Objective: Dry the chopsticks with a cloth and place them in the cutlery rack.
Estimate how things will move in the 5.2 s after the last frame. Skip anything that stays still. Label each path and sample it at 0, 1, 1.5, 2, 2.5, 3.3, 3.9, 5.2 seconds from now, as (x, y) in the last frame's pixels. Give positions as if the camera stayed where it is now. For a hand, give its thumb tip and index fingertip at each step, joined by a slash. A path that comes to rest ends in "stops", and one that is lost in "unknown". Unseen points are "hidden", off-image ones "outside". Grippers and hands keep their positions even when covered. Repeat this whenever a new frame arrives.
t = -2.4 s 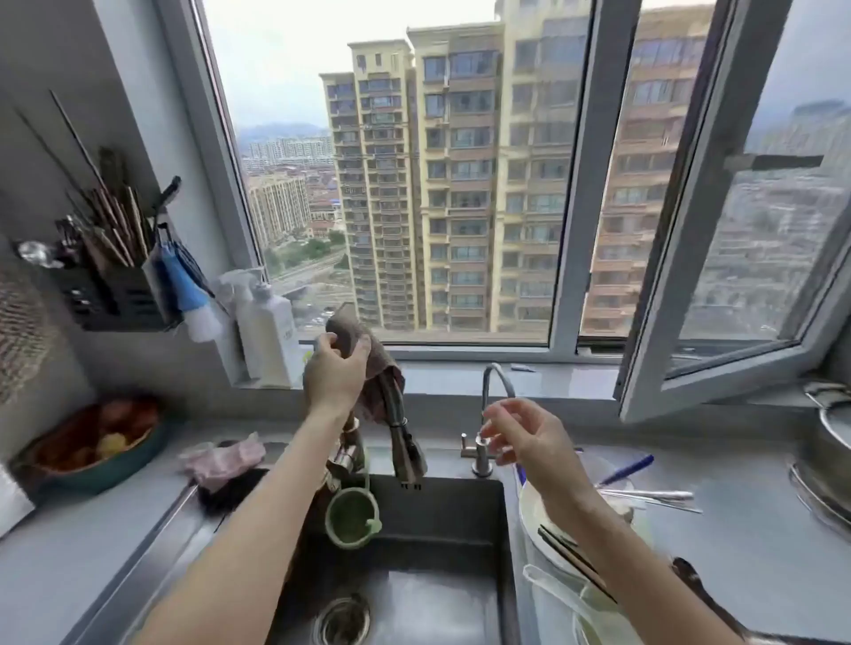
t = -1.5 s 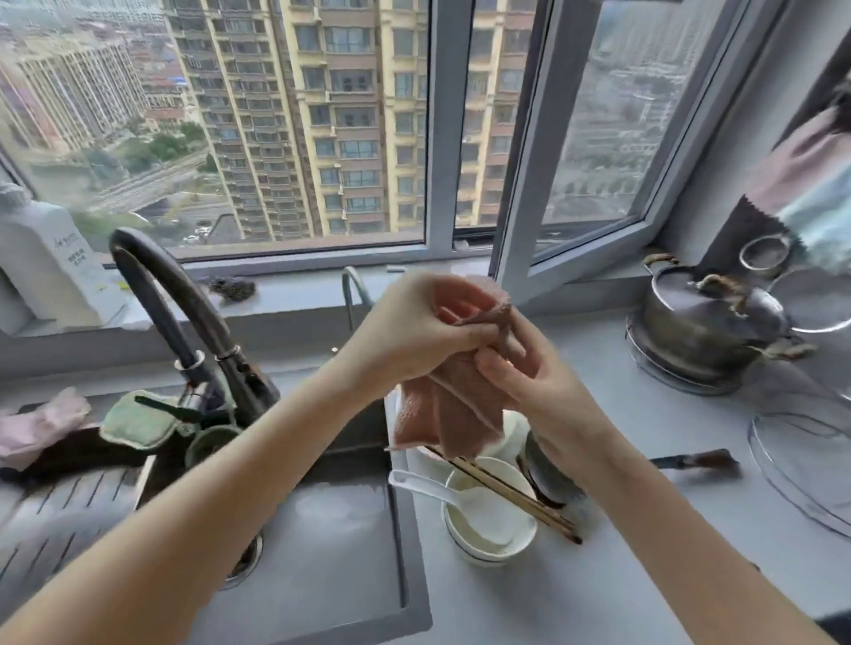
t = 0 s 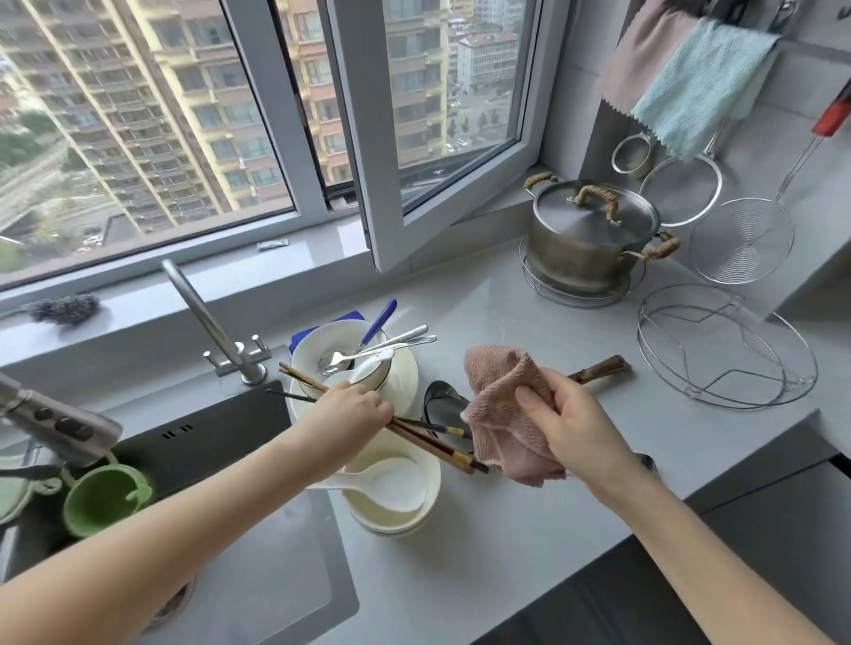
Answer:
pinkish-brown cloth: (508, 412) (492, 408) (497, 416) (433, 393) (456, 392) (471, 455) (500, 434) (482, 453)
pair of black chopsticks: (396, 424) (376, 457) (376, 464) (344, 373) (409, 280) (321, 453) (373, 475) (345, 500)
pair of brown wooden chopsticks: (392, 426) (375, 465) (379, 457) (374, 463) (374, 463) (379, 388) (379, 448) (432, 531)
left hand: (364, 413)/(384, 410) (358, 491)/(372, 452) (376, 444)/(376, 443) (402, 379)/(399, 377) (361, 256)/(354, 250) (302, 401)/(326, 412) (377, 462)/(375, 459) (347, 452)/(360, 465)
right hand: (514, 387)/(501, 387) (496, 383)/(481, 388) (503, 394)/(488, 395) (442, 392)/(419, 367) (442, 337)/(437, 347) (436, 427)/(429, 422) (424, 452)/(416, 422) (439, 419)/(431, 431)

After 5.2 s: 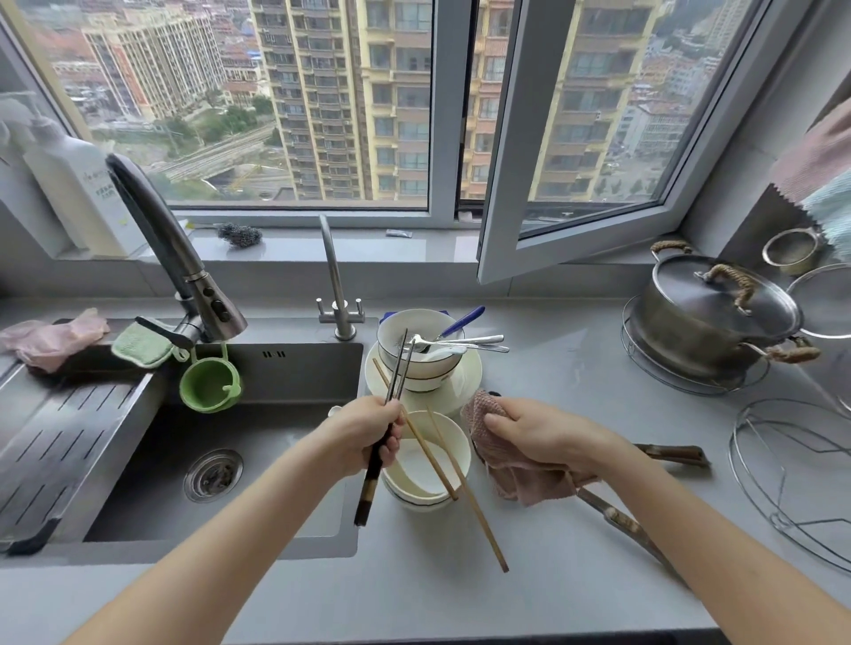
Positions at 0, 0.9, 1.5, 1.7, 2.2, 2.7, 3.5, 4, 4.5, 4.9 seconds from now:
pinkish-brown cloth: (512, 459) (514, 424) (446, 346) (448, 326) (349, 313) (98, 322) outside outside outside (8, 301)
pair of black chopsticks: (383, 432) (418, 422) (423, 404) (400, 403) (376, 351) (123, 294) outside outside outside hidden
left hand: (396, 407)/(403, 421) (429, 398)/(442, 417) (449, 366)/(447, 402) (425, 374)/(419, 405) (371, 366)/(374, 401) outside/(23, 208) outside outside outside outside
right hand: (484, 411)/(473, 421) (516, 371)/(497, 381) (450, 321)/(454, 316) (476, 287)/(472, 290) (357, 306)/(346, 305) (72, 273)/(66, 280) outside outside outside (29, 275)/(20, 196)

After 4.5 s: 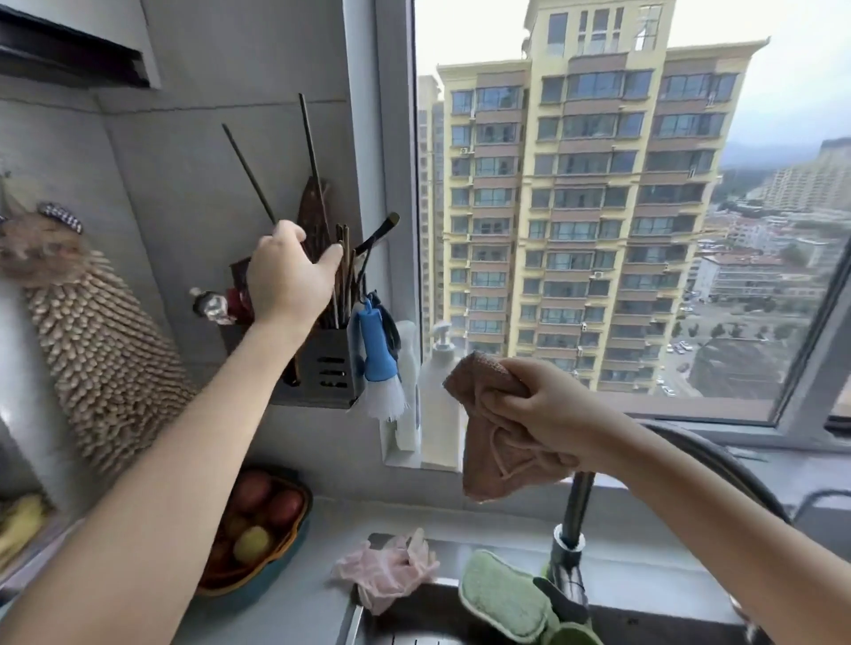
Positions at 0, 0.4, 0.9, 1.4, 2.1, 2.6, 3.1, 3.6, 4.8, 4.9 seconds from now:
pinkish-brown cloth: (503, 436) outside hidden hidden hidden hidden hidden outside outside outside
left hand: (339, 247)/(306, 247) (819, 497)/(787, 457) outside outside unknown
right hand: (483, 396)/(475, 398) outside unknown

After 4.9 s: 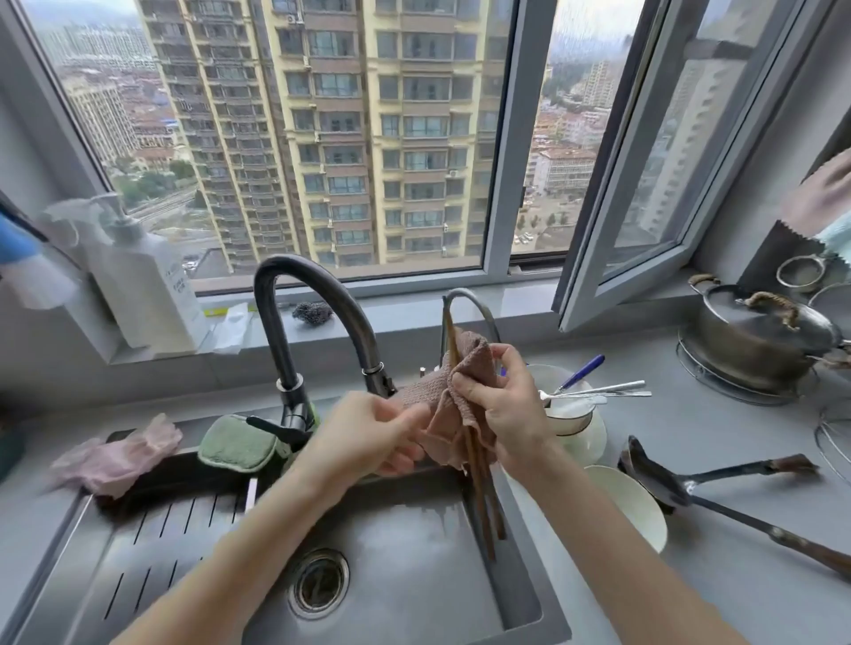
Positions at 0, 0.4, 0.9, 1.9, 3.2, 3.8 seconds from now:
pinkish-brown cloth: (449, 399) (421, 455) (429, 470) (417, 464) (94, 240) (22, 236)
pair of brown wooden chopsticks: (471, 432) (451, 446) (465, 464) (323, 365) (30, 348) outside
left hand: (432, 401)/(430, 433) (337, 311)/(360, 327) (368, 349)/(395, 363) (296, 338)/(310, 344) outside outside
right hand: (446, 379)/(466, 356) (424, 439)/(425, 406) (422, 449)/(425, 419) (396, 441)/(401, 419) (94, 186)/(99, 171) (13, 199)/outside

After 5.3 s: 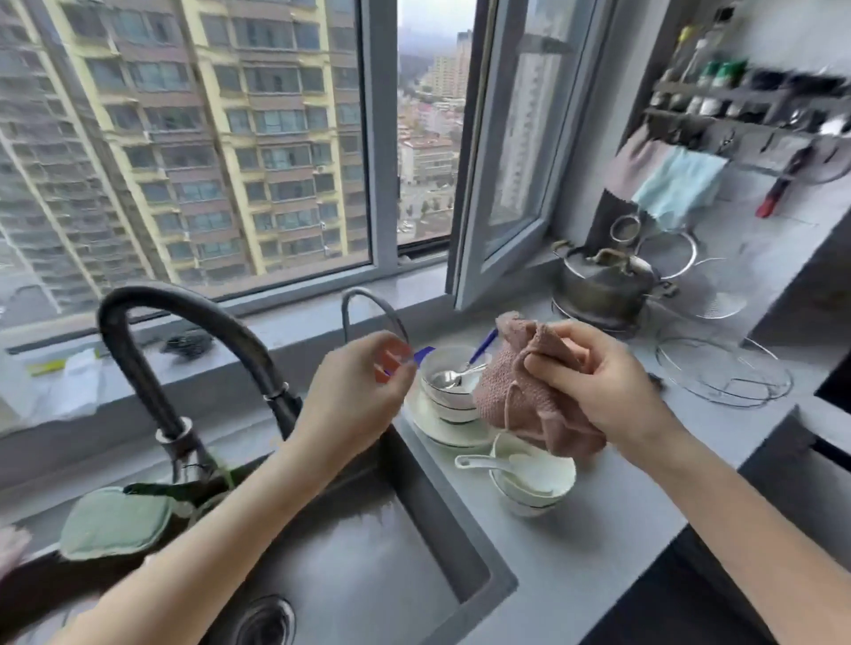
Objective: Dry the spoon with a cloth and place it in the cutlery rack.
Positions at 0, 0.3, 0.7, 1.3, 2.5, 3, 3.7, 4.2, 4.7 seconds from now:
pinkish-brown cloth: (529, 392) (650, 413) (649, 425) (495, 419) (464, 476) (447, 495) (374, 462) (390, 371) (89, 436)
white plastic spoon: (515, 468) (515, 468) (509, 457) (464, 443) (405, 484) (387, 493) (380, 498) (322, 434) (15, 404)
left hand: (413, 355)/(415, 353) (503, 459)/(500, 448) (475, 497)/(477, 478) (460, 460)/(454, 479) (355, 504)/(344, 549) (323, 491)/(310, 541) (378, 503)/(388, 541) (292, 487)/(303, 528) outside
right hand: (522, 361)/(520, 339) (635, 382)/(634, 365) (633, 400)/(633, 392) (466, 413)/(466, 384) (427, 398)/(422, 424) (399, 447)/(383, 463) (362, 473)/(358, 460) (403, 311)/(382, 368) (22, 417)/(3, 413)

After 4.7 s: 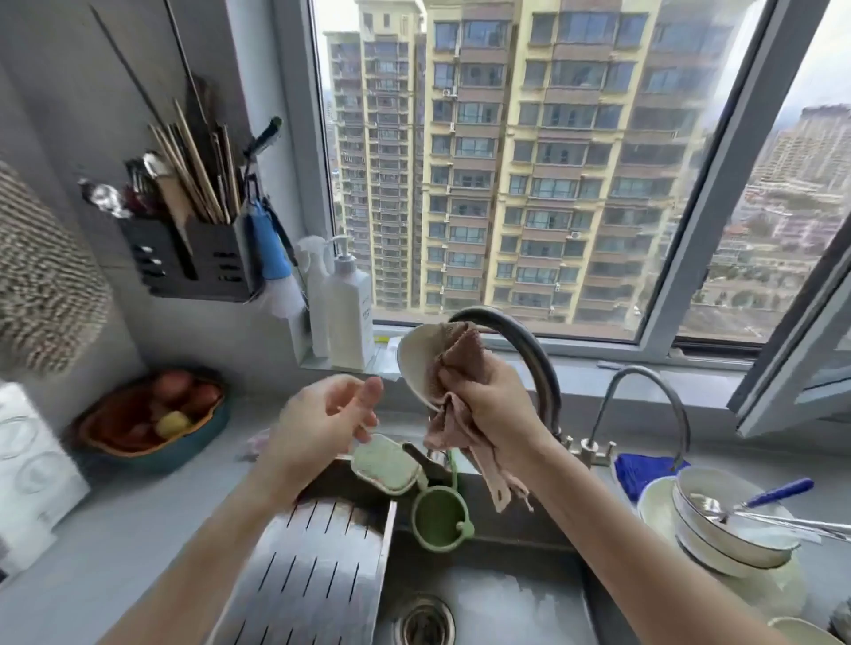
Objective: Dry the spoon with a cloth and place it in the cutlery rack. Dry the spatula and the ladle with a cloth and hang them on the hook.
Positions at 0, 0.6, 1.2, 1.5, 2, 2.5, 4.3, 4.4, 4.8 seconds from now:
pinkish-brown cloth: (465, 406) (271, 297) (254, 267) (252, 258) (286, 262) (605, 389) outside outside outside
white plastic spoon: (428, 366) (164, 250) (77, 111) (125, 175) (117, 182) hidden hidden hidden hidden
left hand: (389, 380)/(386, 400) (97, 230)/(117, 251) (19, 58)/(27, 64) (91, 146)/(91, 153) (66, 129)/(60, 113) (498, 291)/(507, 284) unknown
right hand: (439, 376)/(436, 370) (258, 294)/(251, 281) (244, 256)/(239, 254) (243, 246)/(243, 248) (275, 251)/(268, 244) (577, 368)/(575, 349) outside outside outside

